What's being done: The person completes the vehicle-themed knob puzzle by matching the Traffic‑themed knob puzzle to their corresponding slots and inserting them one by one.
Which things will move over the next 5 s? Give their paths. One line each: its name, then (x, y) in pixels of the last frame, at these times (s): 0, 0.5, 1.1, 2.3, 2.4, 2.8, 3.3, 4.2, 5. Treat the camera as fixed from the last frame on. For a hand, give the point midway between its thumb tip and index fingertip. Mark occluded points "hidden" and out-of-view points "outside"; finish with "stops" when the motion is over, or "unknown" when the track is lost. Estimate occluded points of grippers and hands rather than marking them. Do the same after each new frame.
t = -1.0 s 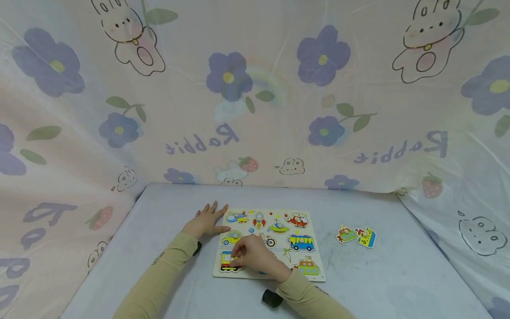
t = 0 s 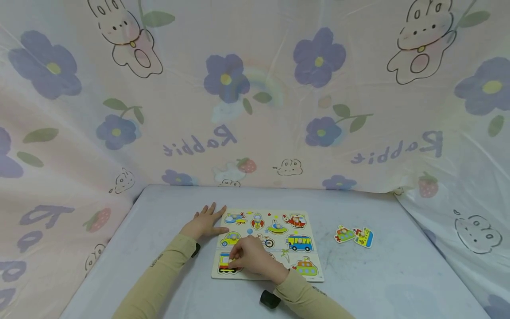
yellow and blue ship puzzle piece: (363, 237) (363, 237) (363, 237) (363, 237) (363, 237) (364, 238) (363, 238) (359, 238) (314, 243)
right hand: (230, 266) (239, 262) (276, 242) (357, 232) (362, 233) (366, 237) (365, 237) (363, 237) (316, 241)

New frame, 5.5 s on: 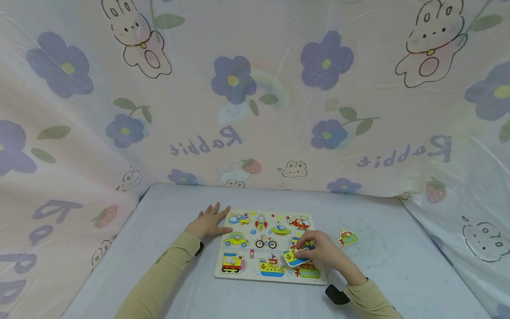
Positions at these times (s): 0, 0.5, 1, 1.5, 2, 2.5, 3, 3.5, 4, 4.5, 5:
yellow and blue ship puzzle piece: (295, 256) (282, 264) (275, 266) stops
right hand: (298, 254) (283, 262) (277, 266) (274, 266) (272, 267) (281, 260) (306, 243) (332, 234) (346, 236) stops

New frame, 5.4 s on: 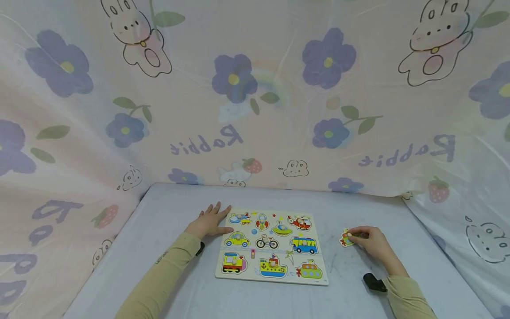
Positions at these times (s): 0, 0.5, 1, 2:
green submarine puzzle piece: (349, 238) (337, 242) (328, 249) hidden
right hand: (351, 238) (343, 241) (333, 248) unknown

